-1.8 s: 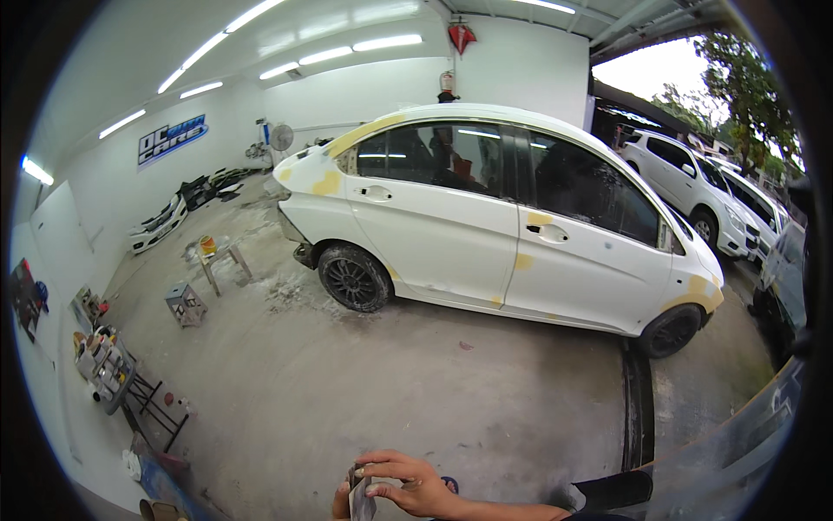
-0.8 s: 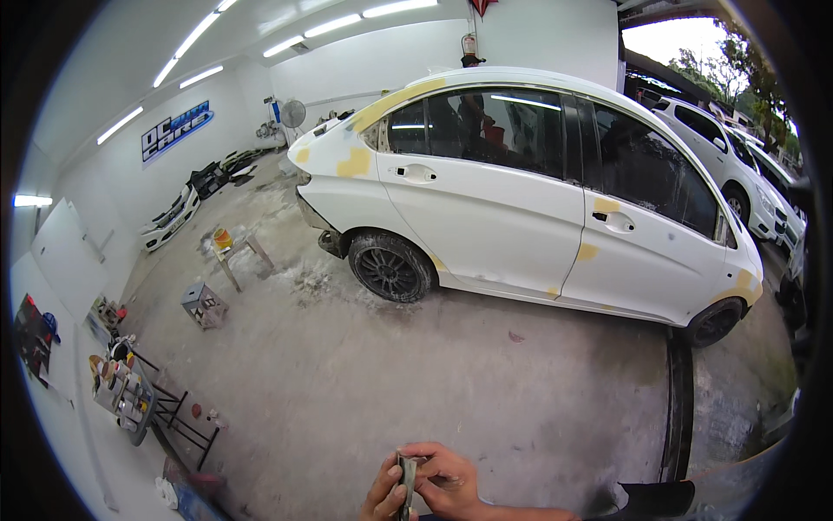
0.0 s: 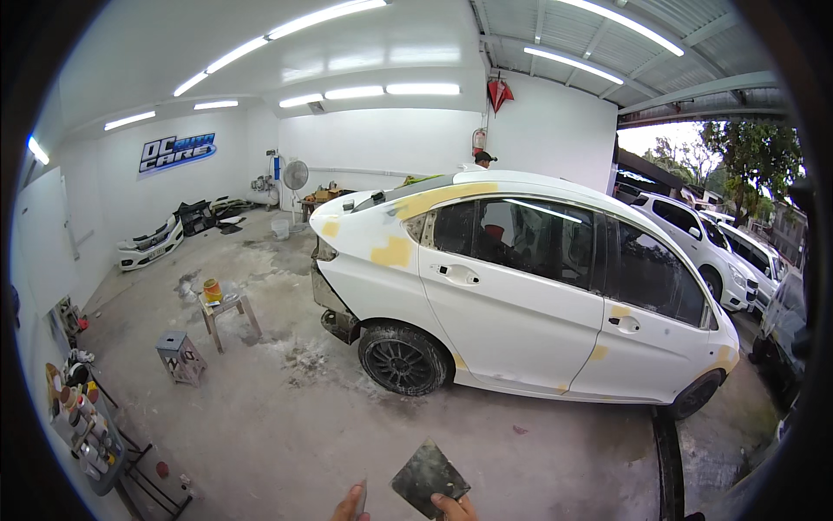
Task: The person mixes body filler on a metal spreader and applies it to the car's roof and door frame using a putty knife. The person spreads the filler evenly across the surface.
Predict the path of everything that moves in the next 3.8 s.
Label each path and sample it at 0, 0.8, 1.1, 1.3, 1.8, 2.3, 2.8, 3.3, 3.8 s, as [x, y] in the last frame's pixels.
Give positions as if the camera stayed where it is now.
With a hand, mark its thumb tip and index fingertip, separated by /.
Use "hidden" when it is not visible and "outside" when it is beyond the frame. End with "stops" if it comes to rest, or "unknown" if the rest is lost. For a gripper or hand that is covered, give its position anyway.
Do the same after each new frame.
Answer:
metal spreader plate: [361, 499] [281, 445] [268, 384] [264, 354] [229, 303] [236, 299] [217, 295] [183, 316] [155, 385]
metal spreader plate: [429, 479] [273, 411] [265, 383] [261, 368] [254, 335] [250, 309] [217, 331] [180, 357] [166, 396]
left hand: outside/[379, 489] [261, 467]/[265, 451] [243, 395]/[239, 368] [271, 389]/[270, 355] [229, 309]/[236, 312] [219, 304]/[231, 297] [198, 321]/[207, 296] [175, 326]/[186, 312] [155, 386]/[159, 373]
right hand: [422, 498]/[414, 483] [272, 411]/[256, 412] [262, 370]/[269, 369] [264, 349]/[267, 349] [230, 316]/[237, 310] [249, 302]/[259, 307] [229, 326]/[246, 321] [175, 355]/[191, 356] [160, 396]/[171, 392]

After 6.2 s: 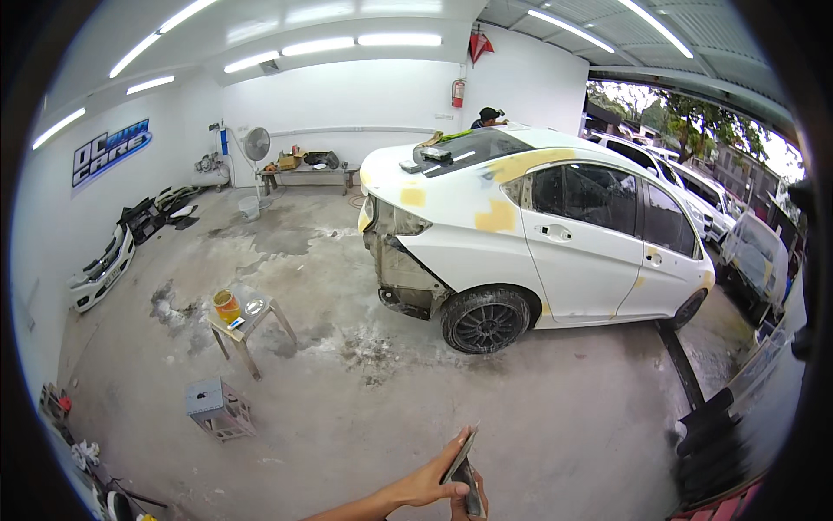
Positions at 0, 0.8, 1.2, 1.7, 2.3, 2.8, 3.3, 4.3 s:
metal spreader plate: [458, 461] [292, 403] [264, 356] [229, 300] [213, 264] [217, 258] [192, 231] [205, 298]
metal spreader plate: [470, 490] [325, 407] [292, 357] [247, 294] [228, 259] [233, 253] [279, 237] [225, 298]
left hand: [465, 477]/[468, 429] [276, 398]/[295, 394] [245, 349]/[260, 352] [218, 296]/[225, 302] [201, 260]/[212, 264] [208, 253]/[214, 259] [184, 227]/[189, 231] [200, 296]/[207, 299]
right hand: [466, 488]/[468, 469] [329, 402]/[340, 384] [301, 345]/[277, 355] [266, 285]/[265, 292] [228, 267]/[230, 272] [233, 246]/[238, 248] [271, 243]/[277, 245] [224, 299]/[228, 301]

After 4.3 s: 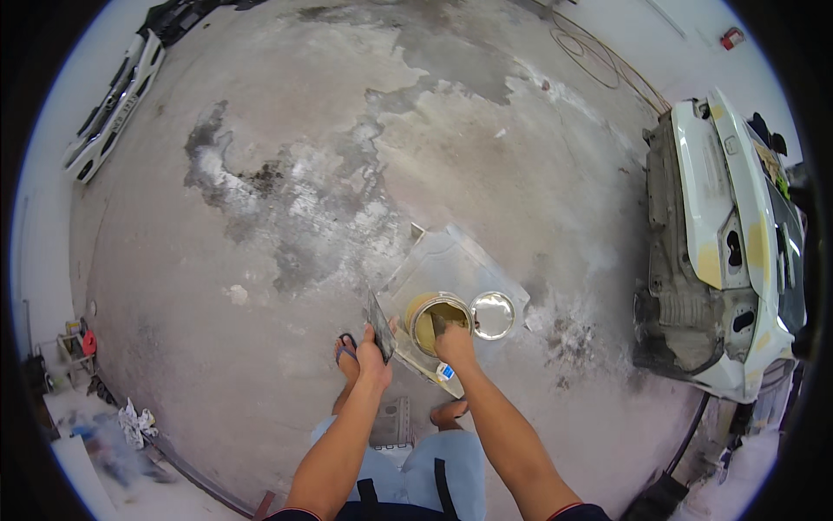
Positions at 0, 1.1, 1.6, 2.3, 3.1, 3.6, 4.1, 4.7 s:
metal spreader plate: [379, 326] [392, 300] [419, 328] [681, 437] [709, 490] [712, 497] [686, 483] [685, 493]
metal spreader plate: [439, 324] [438, 346] [494, 362] [731, 500] hidden hidden [725, 502] [713, 511]
left hand: [366, 325]/[384, 321] [382, 296]/[397, 292] [405, 316]/[402, 305] [657, 425]/[671, 372] [697, 492]/[711, 466] [700, 496]/[713, 462] [666, 484]/[666, 446] [669, 491]/[678, 461]
right hand: [441, 338]/[446, 335] [437, 350]/[438, 345] [496, 379]/[500, 358] unknown

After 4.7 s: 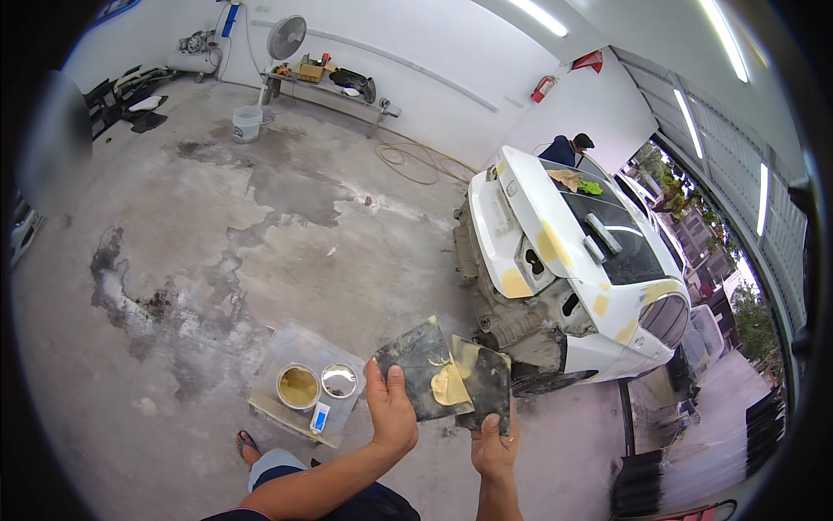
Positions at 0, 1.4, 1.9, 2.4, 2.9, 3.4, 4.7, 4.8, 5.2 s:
metal spreader plate: [423, 373] [405, 376] [407, 363] [420, 364] [439, 414] [434, 415] [423, 376] [424, 384] [446, 405]
metal spreader plate: [483, 383] [480, 373] [492, 368] [486, 389] [506, 381] [473, 379] [518, 455] [524, 445] [522, 414]
left hand: [391, 365]/[390, 351] [381, 357]/[387, 346] [382, 353]/[387, 339] [392, 358]/[377, 338] [420, 397]/[426, 390] [413, 384]/[421, 379] [395, 371]/[403, 362] [398, 372]/[407, 365] [422, 389]/[433, 383]
right hand: [490, 414]/[492, 384] [489, 394]/[491, 377] [496, 388]/[501, 366] [486, 428]/[497, 397] [513, 400]/[501, 382] [491, 388]/[483, 372] [518, 456]/[530, 439] [521, 445]/[534, 432] [523, 421]/[529, 414]

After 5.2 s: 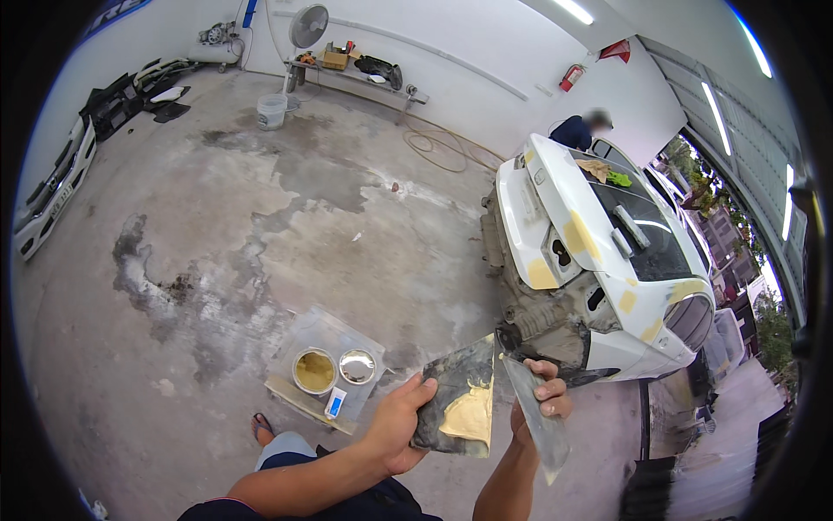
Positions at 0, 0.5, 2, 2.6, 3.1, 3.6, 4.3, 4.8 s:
metal spreader plate: [457, 399] [455, 397] [432, 359] [392, 332] [324, 397] [267, 371] [341, 348] [393, 345]
metal spreader plate: [536, 413] [545, 426] [520, 395] [441, 415] [364, 376] [258, 349] [315, 316] [391, 297]
blue and white hardener tube: [335, 402] [335, 402] [335, 402] [335, 402] [335, 402] [337, 405] [403, 404] [445, 389]
left hand: [432, 380]/[445, 374] [434, 381]/[452, 379] [406, 344]/[423, 339] [363, 322]/[369, 302] [305, 384]/[318, 378] [249, 363]/[257, 361] [317, 345]/[325, 342] [372, 340]/[367, 338]
right hand: [537, 422]/[543, 414] [550, 428]/[550, 413] [527, 411]/[531, 392] [438, 430]/[435, 404] [372, 387]/[374, 384] [344, 416]/[333, 409] [392, 408]/[402, 391] [447, 395]/[441, 379]

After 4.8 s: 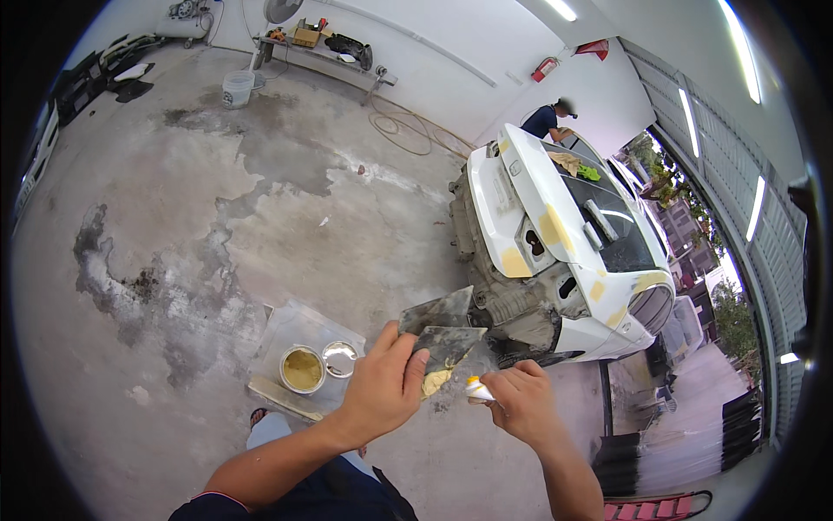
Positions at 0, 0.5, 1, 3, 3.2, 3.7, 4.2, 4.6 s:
metal spreader plate: [442, 357] [417, 363] [410, 360] [405, 409] [407, 398] [412, 393] [402, 387] [372, 382]
metal spreader plate: [437, 310] [414, 325] [407, 327] [406, 360] [412, 352] [414, 357] [405, 337] [379, 339]
blue and white hardener tube: [480, 389] [429, 390] [414, 376] [439, 397] [438, 394] [443, 396] [447, 386] [451, 386]
left hand: [422, 355]/[413, 352] [398, 369]/[389, 366] [393, 370]/[388, 364] [389, 377]/[380, 393] [390, 381]/[378, 390] [393, 389]/[390, 385] [381, 364]/[386, 368] [347, 354]/[356, 359]
right hand: [485, 395]/[482, 382] [466, 402]/[467, 399] [465, 399]/[458, 392] [460, 411]/[459, 402] [467, 411]/[459, 403] [472, 414]/[463, 409] [471, 394]/[472, 403] [461, 390]/[455, 382]

